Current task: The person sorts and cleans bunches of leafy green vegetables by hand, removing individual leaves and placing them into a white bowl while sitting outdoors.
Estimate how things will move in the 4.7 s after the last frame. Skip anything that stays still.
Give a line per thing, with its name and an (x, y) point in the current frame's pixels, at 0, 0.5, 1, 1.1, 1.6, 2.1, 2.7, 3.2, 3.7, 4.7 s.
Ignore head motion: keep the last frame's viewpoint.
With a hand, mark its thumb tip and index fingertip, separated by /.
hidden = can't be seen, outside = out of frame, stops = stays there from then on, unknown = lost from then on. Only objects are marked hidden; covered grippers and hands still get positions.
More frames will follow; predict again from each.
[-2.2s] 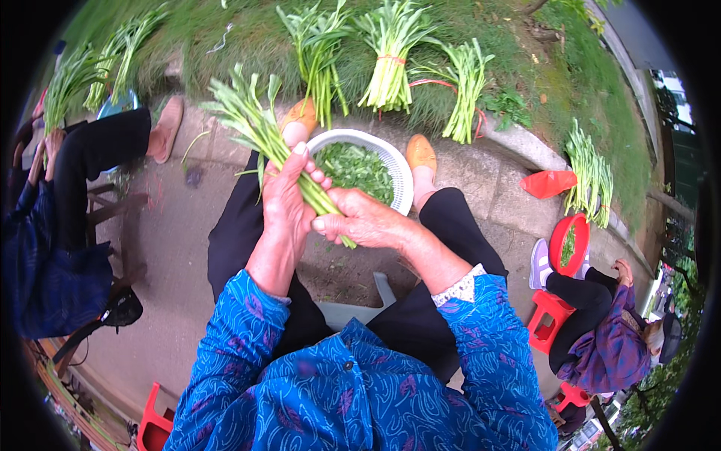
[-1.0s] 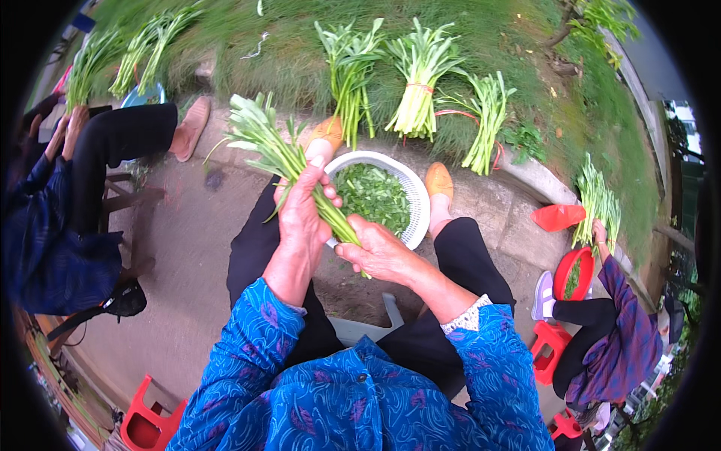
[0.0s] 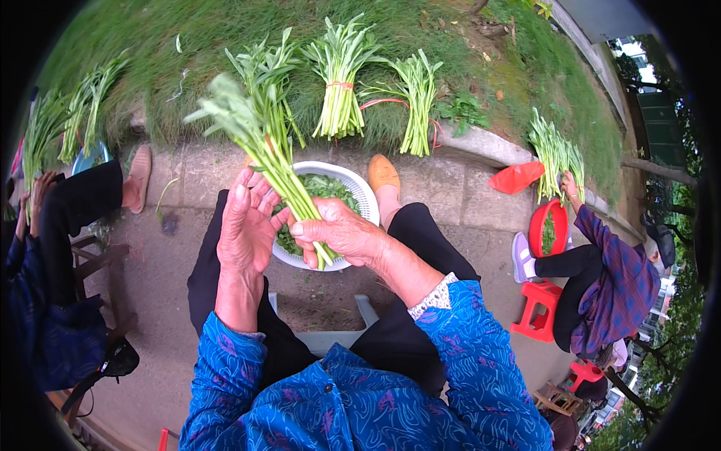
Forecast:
small bunch of water spinach: (268, 158) (258, 168) (381, 89) (386, 93) (392, 100) (395, 99) (397, 101) (395, 105) (393, 106) (399, 97)
thick bunch of water spinach: (419, 105) (419, 105) (419, 105) (419, 105) (419, 101) (422, 102) (427, 107) (434, 113) (517, 115) (479, 123)
left hand: (237, 188)/(256, 164) (294, 192)/(294, 191) (401, 120)/(391, 114) (404, 121)/(395, 114) (405, 123)/(400, 115) (408, 123)/(402, 116) (406, 125)/(402, 119) (403, 128)/(397, 124) (401, 128)/(396, 125) (413, 115)/(393, 115)
right hand: (293, 228)/(288, 228) (292, 247)/(285, 236) (400, 188)/(397, 189) (420, 161)/(421, 159) (401, 140)/(426, 134) (408, 136)/(424, 130) (416, 133)/(415, 125) (424, 130)/(418, 128) (511, 140)/(505, 128) (467, 148)/(459, 137)

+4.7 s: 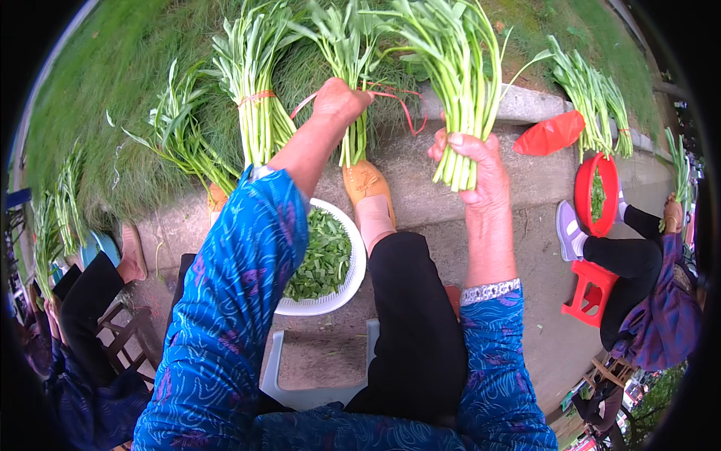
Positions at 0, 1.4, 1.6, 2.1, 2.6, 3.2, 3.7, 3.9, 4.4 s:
small bunch of water spinach: (351, 74) (332, 105) stops
thick bunch of water spinach: (464, 90) (162, 409) (158, 422) (158, 442) (174, 444) (178, 440) outside (176, 444) outside
left hand: (372, 95)/(349, 102) (233, 406)/(225, 365) (217, 415)/(217, 375) (219, 434)/(221, 395) (242, 435)/(243, 398) (238, 431)/(228, 393) (242, 438)/(228, 405) (239, 440)/(221, 391) outside/(228, 409)
right hand: (454, 139)/(441, 116) (288, 416)/(276, 388) (286, 378)/(280, 356) (277, 365)/(236, 337) (272, 361)/(213, 346) (295, 320)/(273, 308) (302, 293)/(283, 273) (324, 271)/(306, 246) (296, 329)/(287, 301)

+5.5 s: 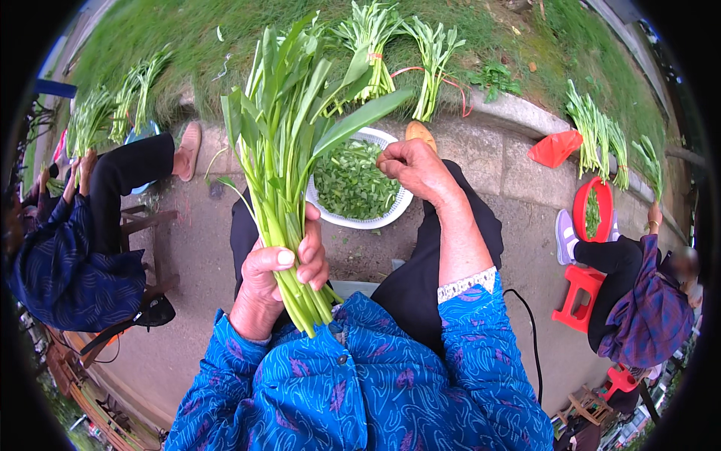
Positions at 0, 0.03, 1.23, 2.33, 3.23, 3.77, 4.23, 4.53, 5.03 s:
thick bunch of water spinach: (282, 175) (278, 176) (291, 175) (294, 168) (294, 179) (307, 188) (290, 194) (287, 192) (272, 185)
left hand: (282, 257)/(316, 208) (281, 257)/(315, 208) (289, 257)/(328, 207) (299, 239)/(326, 200) (309, 250)/(327, 215) (326, 257)/(337, 218) (314, 248)/(324, 213) (303, 250)/(321, 214) (277, 253)/(304, 218)
right hand: (384, 166)/(383, 167) (385, 165)/(384, 167) (358, 160)/(355, 160) (428, 126)/(408, 120) (403, 145)/(393, 134) (424, 114)/(419, 105) (406, 130)/(400, 129) (367, 178)/(370, 174) (387, 139)/(381, 131)

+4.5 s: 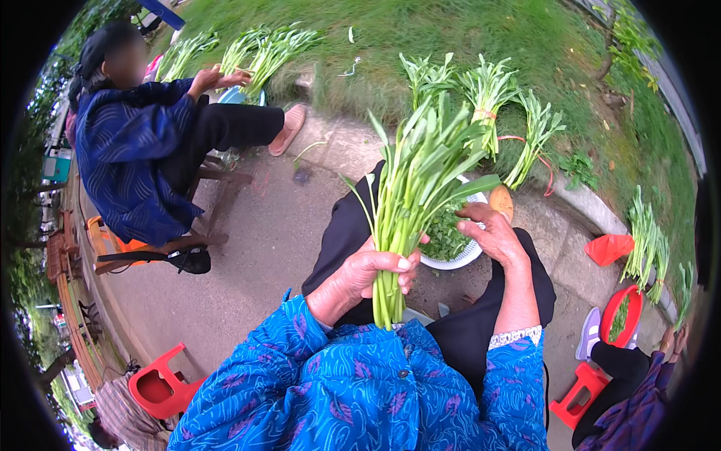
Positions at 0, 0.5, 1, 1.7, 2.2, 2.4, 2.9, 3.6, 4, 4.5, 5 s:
thick bunch of water spinach: (406, 209) (395, 197) (408, 206) (408, 218) (400, 197) (407, 193) (412, 185) (404, 184) (408, 178) (413, 186) (409, 179)
left hand: (405, 264)/(424, 239) (381, 258)/(408, 236) (378, 274)/(411, 256) (380, 284)/(410, 264) (408, 241)/(420, 216) (420, 231)/(425, 207) (436, 224)/(428, 196) (433, 224)/(415, 188) (429, 220)/(410, 185) (429, 215)/(420, 185) (430, 208)/(423, 180)
right hand: (462, 222)/(463, 219) (492, 196)/(488, 187) (538, 174)/(544, 148) (510, 180)/(505, 176) (473, 219)/(476, 215) (449, 234)/(450, 204) (425, 222)/(434, 206) (430, 224)/(426, 203) (435, 216)/(426, 202) (436, 215)/(433, 208) (441, 212)/(431, 210)

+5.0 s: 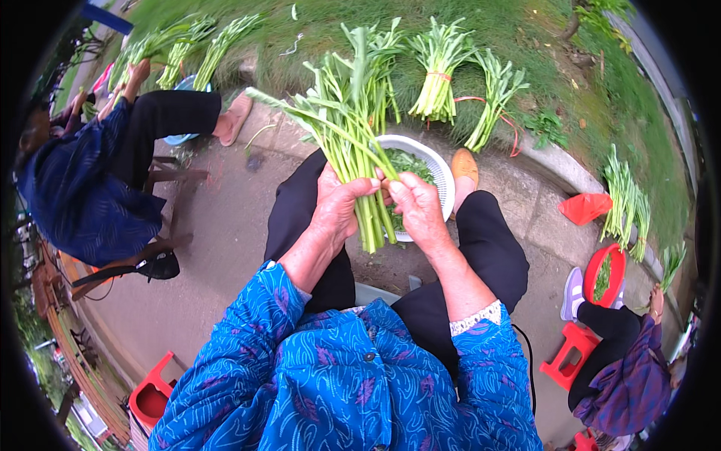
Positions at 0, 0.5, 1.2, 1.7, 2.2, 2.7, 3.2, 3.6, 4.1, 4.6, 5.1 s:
thick bunch of water spinach: (351, 152) (340, 142) (346, 137) (354, 135) (352, 134) (350, 140) stops
single water spinach stalk: (377, 152) (468, 136) (531, 132) (512, 111) (497, 115) hidden hidden hidden hidden hidden hidden
red plastic string: (475, 98) (475, 98) (475, 98) (475, 98) (475, 98) (465, 98) (461, 107) (480, 103) (461, 99) (481, 100) (488, 103)
left hand: (376, 181)/(368, 152) (368, 169)/(360, 144) (370, 164)/(365, 146) (369, 170)/(369, 158) (367, 173)/(367, 159) stops
right hand: (391, 184)/(380, 183) (467, 165)/(452, 167) (527, 143)/(518, 137) (505, 113)/(503, 111) (487, 128)/(491, 135) (472, 106)/(470, 100) (466, 112)/(462, 109) (482, 103)/(483, 99) (470, 108)/(464, 91) (492, 99)/(489, 97) (499, 100)/(497, 96)

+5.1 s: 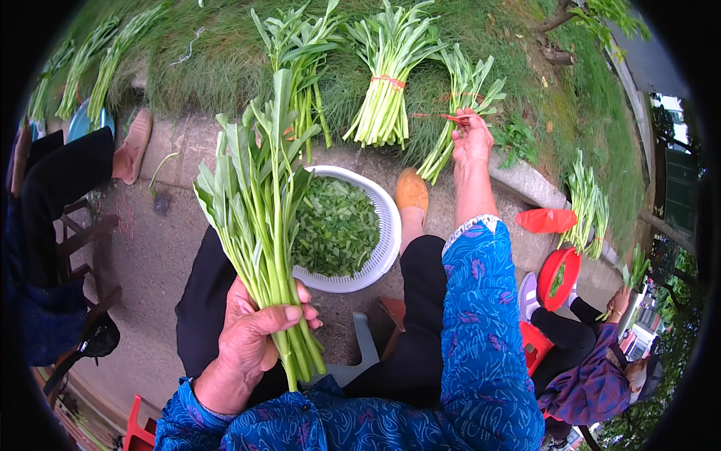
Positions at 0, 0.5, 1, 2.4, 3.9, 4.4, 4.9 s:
thick bunch of water spinach: (261, 241) (265, 242) (267, 239) (281, 242) (296, 226) (309, 240) (320, 243)
red plastic string: (453, 117) (453, 96) (434, 116) stops
left hand: (295, 313)/(291, 273) (295, 313)/(289, 272) (294, 313)/(292, 275) (318, 310)/(313, 263) (333, 313)/(333, 268) (334, 319)/(335, 285) (332, 314)/(335, 282)
right hand: (467, 113)/(465, 108) (412, 104)/(420, 86) (443, 157)/(453, 146) (377, 261)/(374, 236) (322, 277)/(310, 257) (447, 219)/(466, 156) (441, 231)/(440, 212)

